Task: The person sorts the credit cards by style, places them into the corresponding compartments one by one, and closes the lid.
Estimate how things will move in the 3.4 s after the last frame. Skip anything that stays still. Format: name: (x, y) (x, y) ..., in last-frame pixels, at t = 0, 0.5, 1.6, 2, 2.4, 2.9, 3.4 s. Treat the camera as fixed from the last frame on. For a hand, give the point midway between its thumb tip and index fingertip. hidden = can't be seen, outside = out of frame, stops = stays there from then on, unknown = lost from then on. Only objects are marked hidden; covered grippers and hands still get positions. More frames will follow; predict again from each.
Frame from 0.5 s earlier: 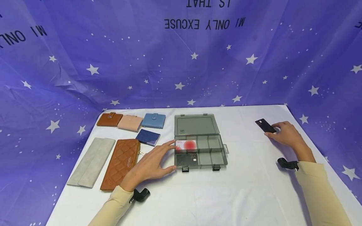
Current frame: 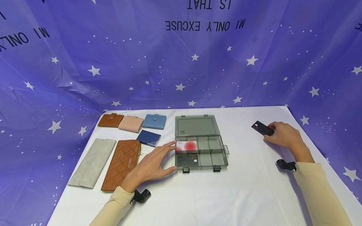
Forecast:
black credit card: (262, 129) (239, 128) (190, 160) (187, 160) stops
left hand: (176, 158) (176, 158) (176, 158) (176, 158) (176, 157) (171, 119) (169, 123)
right hand: (267, 132) (244, 131) (193, 161) (191, 163) (192, 154) (215, 119) (222, 119)

